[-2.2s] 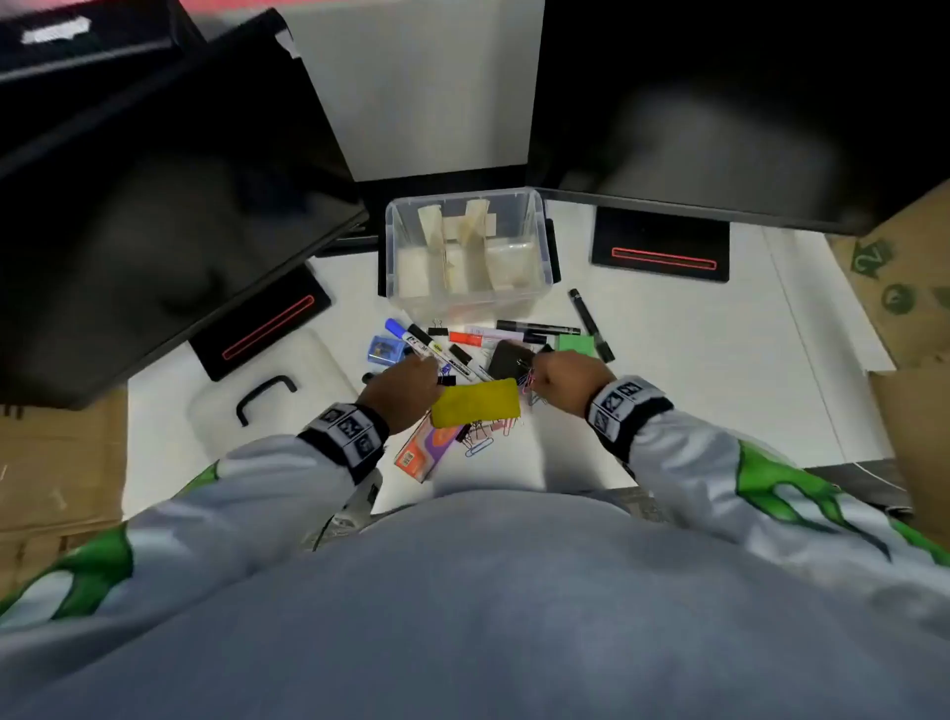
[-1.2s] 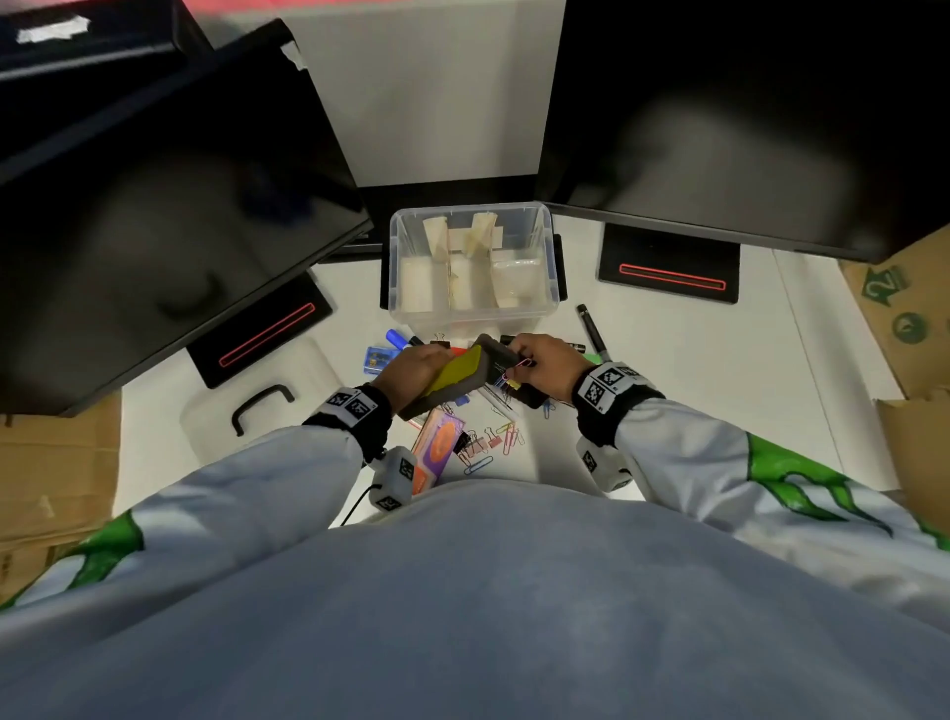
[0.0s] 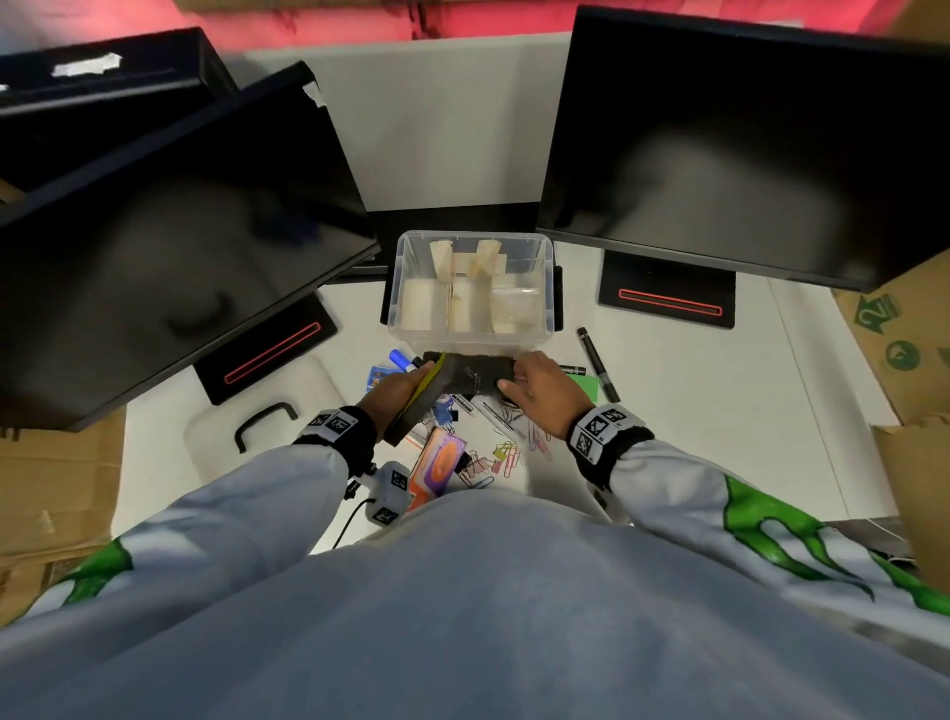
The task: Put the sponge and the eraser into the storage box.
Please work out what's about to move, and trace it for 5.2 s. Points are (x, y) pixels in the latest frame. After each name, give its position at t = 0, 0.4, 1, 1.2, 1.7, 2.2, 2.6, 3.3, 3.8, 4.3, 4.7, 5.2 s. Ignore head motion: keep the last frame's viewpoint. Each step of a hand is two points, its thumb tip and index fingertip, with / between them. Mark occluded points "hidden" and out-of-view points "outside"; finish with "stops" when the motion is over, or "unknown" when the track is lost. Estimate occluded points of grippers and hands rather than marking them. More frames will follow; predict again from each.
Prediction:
yellow and grey sponge: (422, 396) (412, 405) (432, 401) (443, 406) (439, 354) (467, 379) (443, 429) (434, 399) (434, 401) (420, 283) (427, 264) (427, 320)
blue and black board eraser: (484, 374) (482, 384) (492, 378) (511, 411) (496, 393) (506, 405) (500, 385) (490, 363) (487, 369) (444, 299) (436, 254) (421, 271)
left hand: (432, 365)/(437, 393) (434, 371)/(433, 400) (429, 399)/(437, 413) (433, 372)/(446, 399) (473, 405)/(470, 385) (476, 382)/(472, 354) (464, 386)/(465, 351) (456, 356)/(450, 374) (458, 355)/(452, 368) (394, 240)/(414, 260) (397, 290)/(383, 283) (405, 314)/(398, 324)
right hand: (503, 383)/(515, 376) (476, 403)/(481, 377) (475, 401)/(461, 371) (484, 391)/(478, 386) (487, 371)/(495, 383) (500, 389)/(506, 395) (506, 400)/(500, 390) (501, 389)/(508, 387) (486, 383)/(483, 339) (428, 279)/(436, 277) (410, 260)/(442, 260) (415, 279)/(436, 255)

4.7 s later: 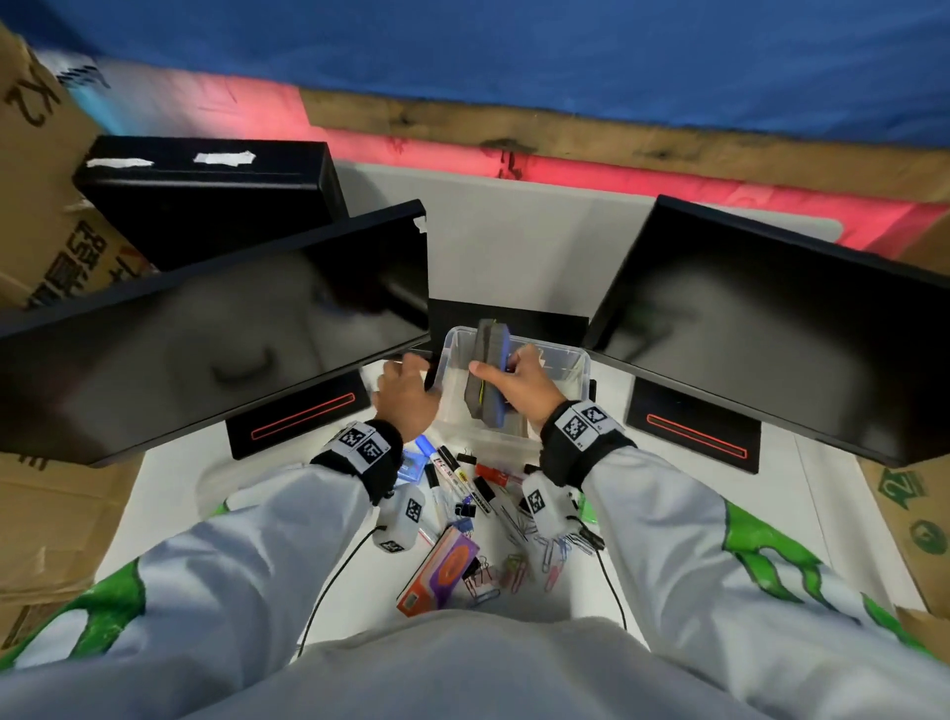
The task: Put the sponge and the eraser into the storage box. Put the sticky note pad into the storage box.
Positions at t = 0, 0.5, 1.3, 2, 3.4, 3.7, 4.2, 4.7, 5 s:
yellow and grey sponge: (479, 371) (465, 418) hidden hidden hidden hidden hidden hidden hidden
blue and black board eraser: (497, 374) (478, 386) (450, 403) (464, 411) (464, 411) (464, 411) (464, 411) hidden hidden
orange and purple pack: (438, 572) (438, 572) (438, 572) (465, 509) (475, 421) (480, 402) (491, 423) stops
small blue pad: (411, 465) (411, 465) hidden hidden (420, 468) (418, 470) (399, 426) (485, 413) (489, 423)
left hand: (443, 387)/(429, 375) (445, 410)/(436, 417) (427, 447)/(412, 449) (463, 480)/(447, 483) (426, 485)/(419, 456) (419, 482)/(415, 454) (416, 427)/(395, 419) (478, 417)/(475, 385) (482, 426)/(480, 402)
right hand: (465, 366)/(492, 369) (461, 378)/(484, 358) (478, 411)/(473, 416) (462, 513)/(465, 461) (470, 425)/(467, 399) (484, 419)/(483, 394) (453, 427)/(457, 396) (585, 416)/(574, 412) (593, 505)/(594, 488)

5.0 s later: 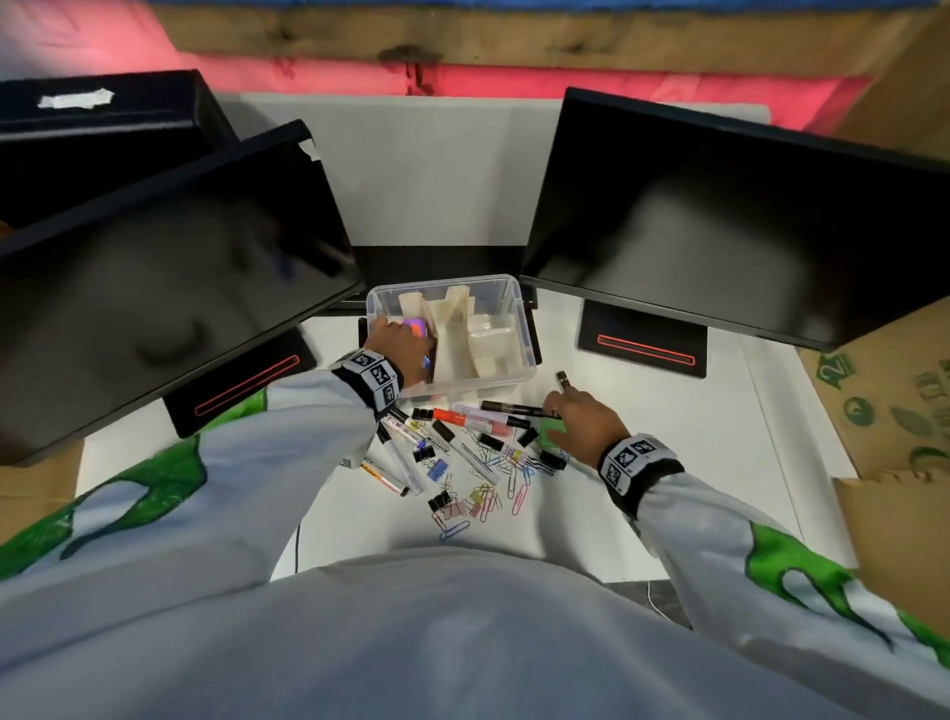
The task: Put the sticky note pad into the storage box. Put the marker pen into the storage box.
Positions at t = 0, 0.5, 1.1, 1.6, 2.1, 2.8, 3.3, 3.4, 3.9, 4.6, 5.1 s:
small blue pad: (426, 361) (415, 345) (402, 325) stops
small green pad: (552, 432) (539, 430) (393, 358) (398, 366) (410, 352) stops
bunch of blue- and black-capped markers: (402, 450) (402, 450) (402, 450) (402, 450) (402, 450) (389, 428) (379, 419) (380, 418) (400, 374) (456, 356) (449, 349)
pair of black-capped white markers: (473, 450) (473, 450) (473, 450) (473, 450) (473, 450) (460, 441) (480, 431) (488, 431) (463, 337) hidden hidden
left hand: (430, 368)/(426, 345) (404, 347)/(405, 314) (377, 325)/(366, 302) (383, 326)/(374, 300) (393, 442)/(381, 448) (365, 455)/(392, 444) (365, 442)/(381, 426) (370, 441)/(381, 424) (428, 353)/(422, 370) (441, 340)/(447, 344) (401, 429)/(425, 416)
right hand: (547, 428)/(548, 412) (543, 436)/(544, 434) (398, 345)/(396, 332) (404, 353)/(394, 335) (475, 442)/(482, 451) (466, 454)/(469, 419) (490, 454)/(487, 425) (504, 450)/(493, 427) (466, 356)/(468, 350) (490, 421)/(491, 422) (490, 436)/(484, 407)

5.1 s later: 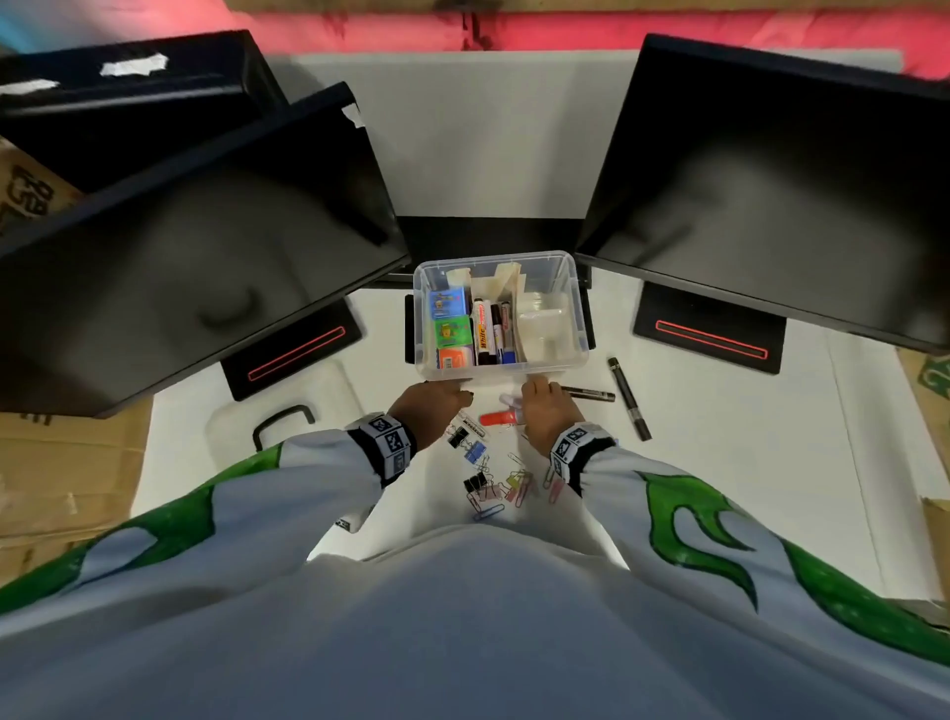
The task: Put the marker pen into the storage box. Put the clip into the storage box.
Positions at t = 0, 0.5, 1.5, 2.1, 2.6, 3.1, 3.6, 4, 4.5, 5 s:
red-capped marker: (505, 419) (567, 394) (620, 397) (633, 345) (533, 276) (502, 298) (475, 317) stops
black marker pen: (628, 398) (621, 373) (631, 384) (651, 333) hidden hidden hidden hidden hidden hidden
white marker with black cap: hidden (615, 532) (615, 532) (595, 446) (495, 321) (492, 317) stops
black binder clip: (457, 438) (457, 438) (457, 438) (457, 438) (457, 438) (457, 438) (457, 438) (457, 438) (446, 429) (422, 393)
blue binder clip: (475, 453) (475, 453) (475, 453) (475, 453) (475, 453) (475, 453) (475, 453) (475, 453) (461, 444) (451, 446)
left hand: (440, 408)/(466, 397) (453, 415)/(473, 401) (609, 511)/(607, 486) (580, 469)/(575, 456) (497, 314)/(494, 324) (442, 336)/(452, 329) (456, 371)/(455, 364) (460, 405)/(459, 393) (445, 438)/(442, 416) (417, 404)/(431, 399)
right hand: (531, 421)/(526, 391) (609, 417)/(587, 387) (630, 421)/(640, 405) (634, 377)/(639, 366) (532, 312)/(539, 309) (489, 302)/(507, 280) (523, 368)/(518, 364) (511, 392)/(503, 384) (474, 456)/(462, 430) (448, 451)/(448, 431)

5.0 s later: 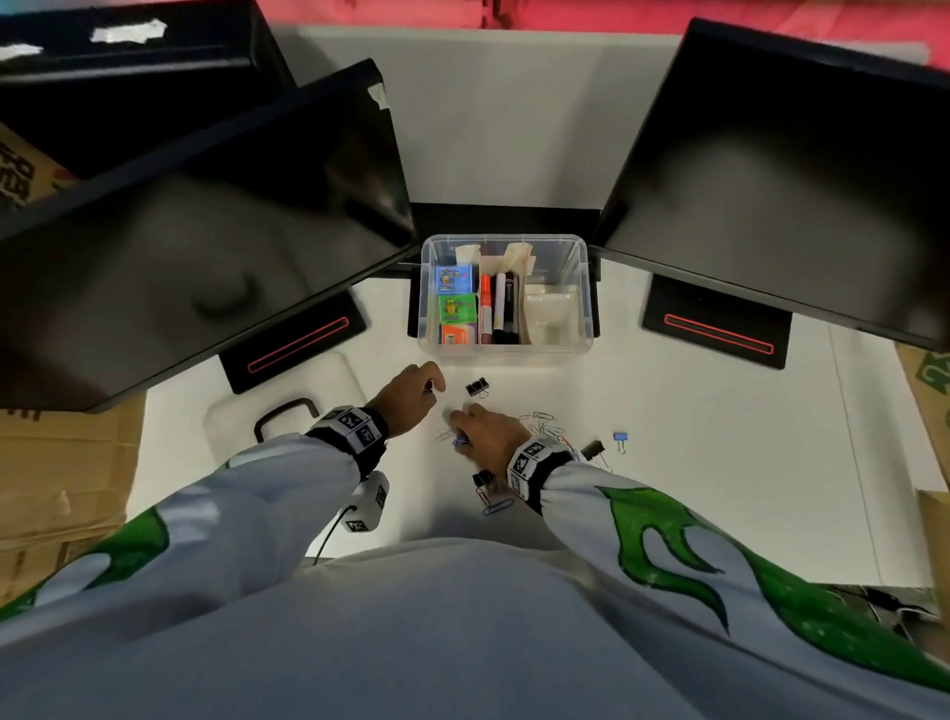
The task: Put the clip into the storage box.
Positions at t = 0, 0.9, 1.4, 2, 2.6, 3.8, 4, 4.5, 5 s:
black binder clip: (430, 386) (502, 373) (541, 271) hidden hidden hidden hidden hidden hidden
blue binder clip: (460, 439) (540, 368) (574, 266) hidden hidden hidden hidden hidden hidden
black binder clip: (482, 478) (482, 478) (482, 478) (482, 478) (498, 468) (548, 282) hidden hidden hidden
left hand: (427, 397)/(441, 392) (507, 379)/(493, 381) (552, 289)/(546, 266) (472, 475)/(481, 457) (482, 458)/(487, 452) (530, 275)/(540, 276) (531, 326)/(541, 332) (499, 419)/(497, 429) (443, 442)/(461, 403)
right hand: (458, 445)/(457, 424) (562, 368)/(546, 359) (580, 278)/(567, 265) (499, 486)/(497, 466) (527, 476)/(536, 475) (571, 288)/(573, 279) (597, 320)/(590, 319) (586, 462)/(596, 438) (604, 455)/(610, 425)

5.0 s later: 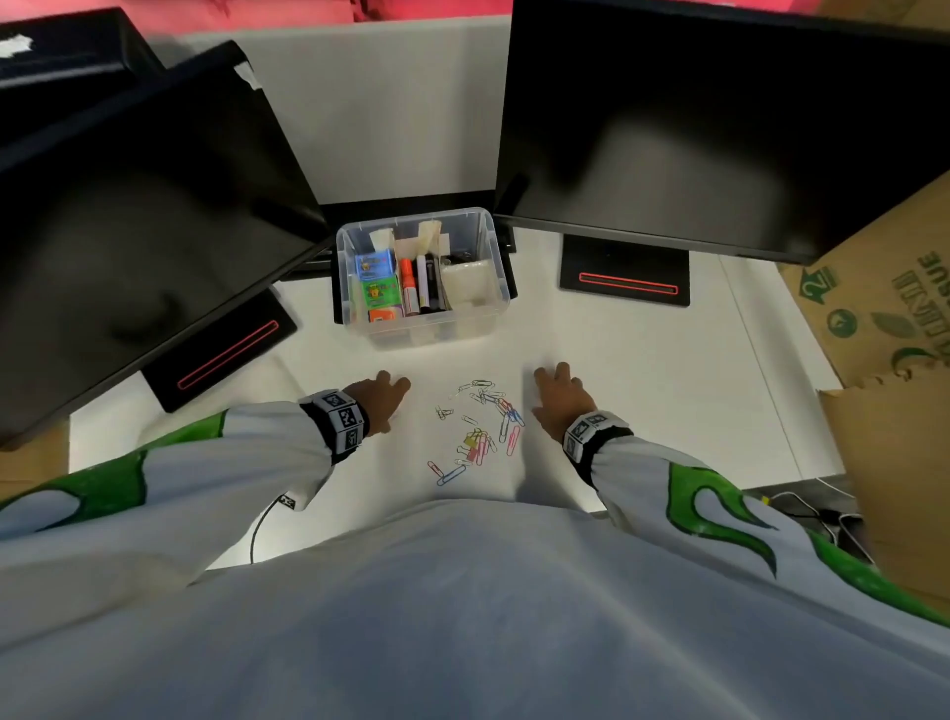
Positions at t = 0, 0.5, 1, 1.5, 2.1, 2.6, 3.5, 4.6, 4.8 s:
left hand: (386, 422)/(400, 383) (388, 425)/(399, 415) (445, 426)/(452, 427) (464, 433)/(468, 421) (444, 445)/(443, 420) (434, 419)/(429, 403) (436, 249)/(451, 245) (446, 476)/(450, 417) (443, 440)/(446, 427)
right hand: (542, 408)/(543, 380) (540, 416)/(533, 388) (544, 413)/(541, 391) (540, 414)/(537, 392) (468, 417)/(486, 414) (464, 425)/(476, 437) (486, 239)/(485, 226) (504, 445)/(489, 424) (500, 425)/(496, 419)

